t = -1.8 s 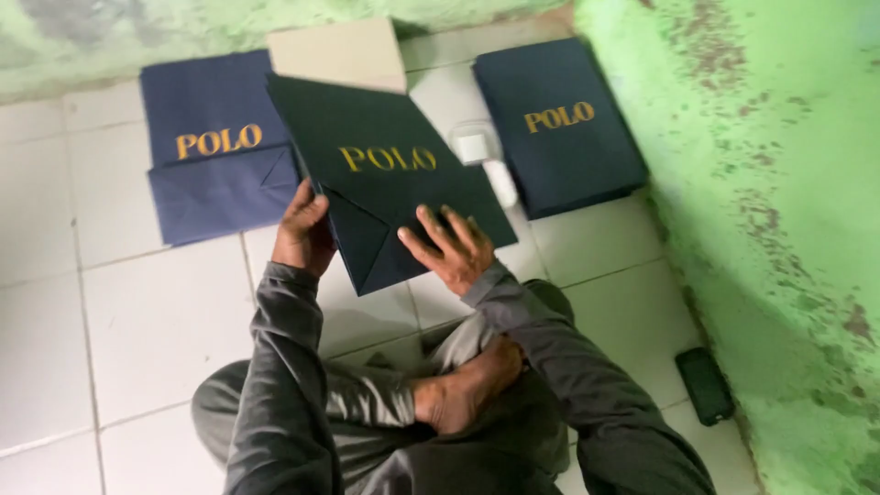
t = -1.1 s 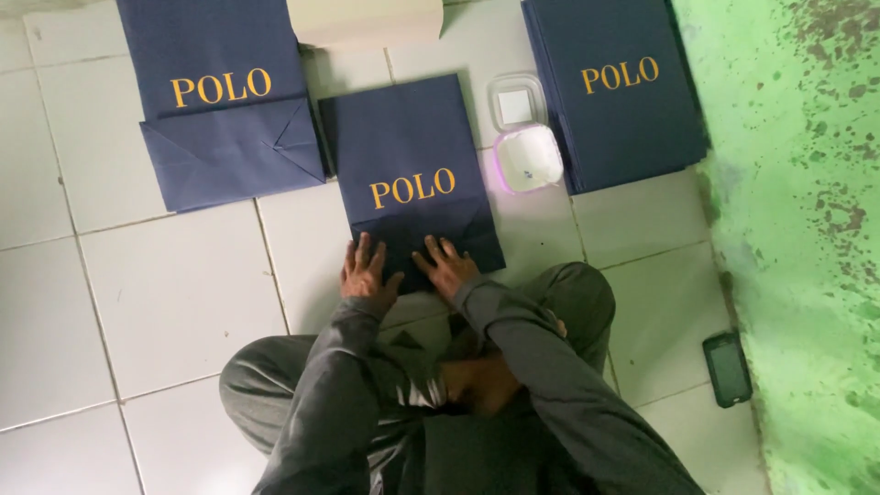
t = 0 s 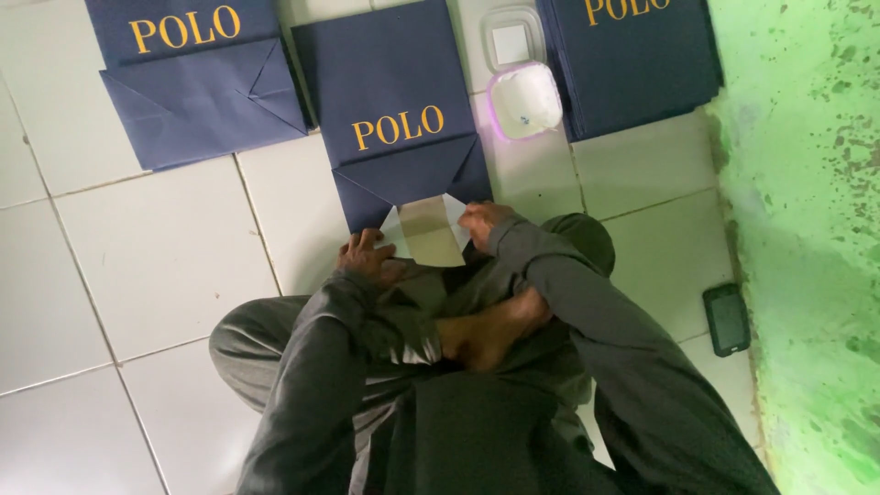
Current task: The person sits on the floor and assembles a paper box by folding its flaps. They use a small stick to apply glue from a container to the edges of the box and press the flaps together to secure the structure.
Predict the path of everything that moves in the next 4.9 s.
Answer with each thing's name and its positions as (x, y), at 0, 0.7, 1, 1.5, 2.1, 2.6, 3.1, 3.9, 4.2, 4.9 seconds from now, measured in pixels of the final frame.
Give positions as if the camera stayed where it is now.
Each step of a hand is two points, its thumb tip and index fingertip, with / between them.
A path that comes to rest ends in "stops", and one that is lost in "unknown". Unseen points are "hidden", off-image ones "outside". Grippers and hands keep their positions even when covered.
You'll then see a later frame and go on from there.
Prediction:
navy POLO paper bag: (396, 127) (399, 143) (393, 157) (398, 142) (397, 116) (395, 104) (397, 114) (418, 103) stops
left hand: (402, 269)/(391, 252) (392, 216)/(403, 204) (382, 216)/(386, 191) (385, 271)/(385, 189) (408, 279)/(394, 190) (407, 276)/(392, 187) (409, 283)/(387, 180) (333, 36)/outside (307, 5)/outside outside
right hand: (467, 232)/(459, 227) (464, 225)/(441, 191) (465, 215)/(435, 168) (436, 118)/(421, 99) outside outside outside outside outside outside

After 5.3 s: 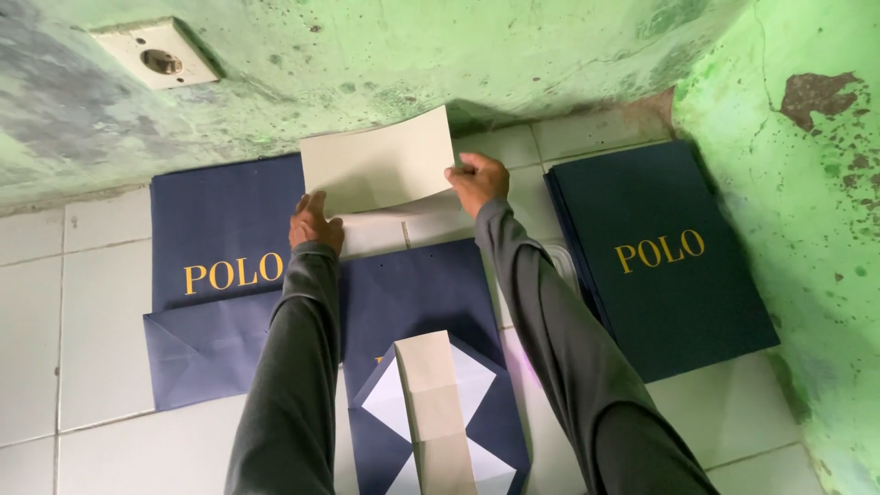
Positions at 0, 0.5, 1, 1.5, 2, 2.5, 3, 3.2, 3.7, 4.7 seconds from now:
beige cardboard sheet: (378, 162) (378, 176) (378, 181) (389, 277) (469, 403) (498, 394) (496, 394) (500, 394) (462, 382) (439, 394)
left hand: (337, 220)/(323, 192) (308, 203)/(296, 210) (316, 212)/(311, 217) (330, 305)/(328, 305) (378, 419)/(366, 407) (421, 408)/(365, 378) (419, 397)/(360, 372) (411, 400)/(366, 371) (381, 416)/(368, 382) (401, 425)/(389, 398)
right hand: (448, 173)/(458, 159) (453, 185)/(462, 178) (448, 196)/(459, 194) (479, 292)/(482, 280) (528, 404)/(533, 386) (557, 396)/(561, 392) (566, 394)/(569, 397) (574, 391)/(577, 398) (528, 372)/(532, 378) (476, 391)/(465, 380)

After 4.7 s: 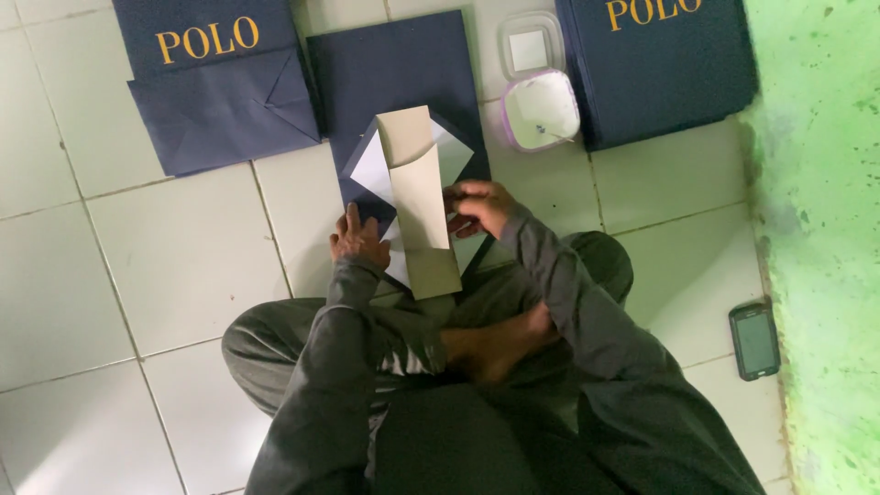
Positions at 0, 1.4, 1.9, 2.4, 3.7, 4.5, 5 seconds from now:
navy POLO paper bag: (403, 140) (384, 160) (399, 164) (411, 171) (404, 191) (413, 177) (385, 180)
beige cardboard sheet: (418, 202) (437, 209) (432, 217) (432, 248) (424, 253) (422, 213) (396, 182)
left hand: (387, 246)/(374, 222) (426, 249)/(424, 226) (363, 212)/(354, 180) (373, 213)/(366, 199) (369, 306)/(386, 264) (390, 263)/(396, 240) (387, 239)/(368, 211)
right hand: (455, 202)/(445, 195) (490, 217)/(500, 183) (479, 201)/(480, 166) (472, 193)/(469, 182) (498, 282)/(466, 247) (472, 241)/(467, 225) (457, 241)/(441, 212)

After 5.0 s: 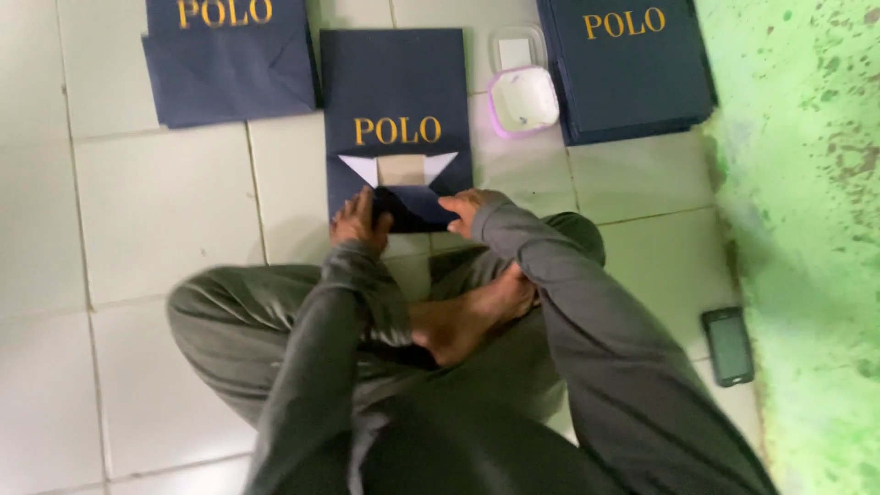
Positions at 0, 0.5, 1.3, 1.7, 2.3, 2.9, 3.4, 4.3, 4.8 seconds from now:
navy POLO paper bag: (397, 131) (370, 128) (406, 151) (403, 151) (399, 152) (401, 152) (399, 147) stops
beige cardboard sheet: (401, 170) (377, 186) (413, 205) (412, 205) (408, 220) (411, 235) (413, 214) (404, 197) (409, 195)
small glue applicator stick: (532, 122) (532, 122) (532, 122) (532, 122) (532, 122) (532, 122) (532, 122) (532, 122) (527, 91)
left hand: (388, 224)/(373, 197) (365, 227)/(358, 218) (375, 234)/(381, 183) (363, 197)/(355, 134) (357, 195)/(350, 147) (356, 212)/(368, 181) (363, 186)/(352, 180) (362, 229)/(337, 210) (360, 227)/(335, 211)
right hand: (453, 230)/(440, 203) (433, 195)/(419, 181) (449, 206)/(428, 175) (459, 175)/(458, 126) (463, 176)/(451, 136) (460, 194)/(448, 176) (451, 197)/(448, 183) (539, 135)/(554, 116) (546, 114)/(550, 115)

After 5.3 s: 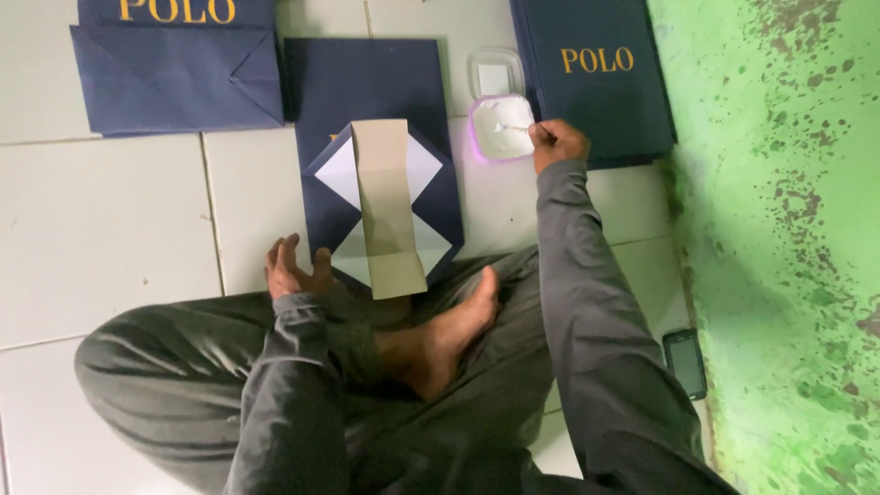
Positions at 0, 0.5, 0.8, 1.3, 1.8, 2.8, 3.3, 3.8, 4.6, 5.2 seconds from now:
navy POLO paper bag: (375, 162) (373, 160) (375, 162) (375, 154) (381, 152) (385, 152) (393, 156) (398, 163) stops
small glue applicator stick: (517, 128) (501, 144) (526, 146) (528, 152) (511, 160) (531, 153) (472, 168) (384, 195) (372, 219) (370, 220)
left hand: (324, 254)/(295, 237) (318, 250)/(292, 234) (320, 249)/(296, 233) (324, 251)/(301, 234) (350, 239)/(314, 213) (352, 211)/(340, 211) stops
right hand: (529, 129)/(533, 128) (515, 141)/(517, 144) (545, 151)/(547, 159) (541, 161)/(542, 173) (524, 174)/(523, 185) (539, 170)/(536, 181) (491, 181)/(494, 181) (405, 198)/(405, 196) (397, 220)/(397, 223) (398, 222)/(396, 226)

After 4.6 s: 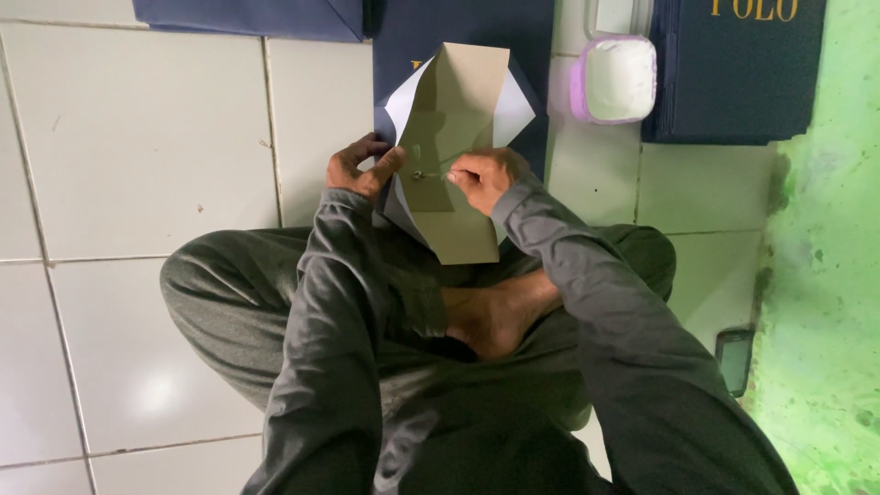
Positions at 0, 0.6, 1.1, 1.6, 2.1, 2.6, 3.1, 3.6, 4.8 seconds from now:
small glue applicator stick: (433, 175) (433, 174) (432, 175) (431, 175) (430, 178) (471, 159) (483, 152) (480, 174) (483, 156)
right hand: (453, 172)/(452, 175) (452, 174)/(450, 178) (451, 173)/(449, 176) (452, 172)/(449, 176) (449, 175)/(448, 177) (492, 164)/(494, 165) (503, 159)/(505, 158) (498, 188)/(496, 192) (508, 158)/(510, 161)

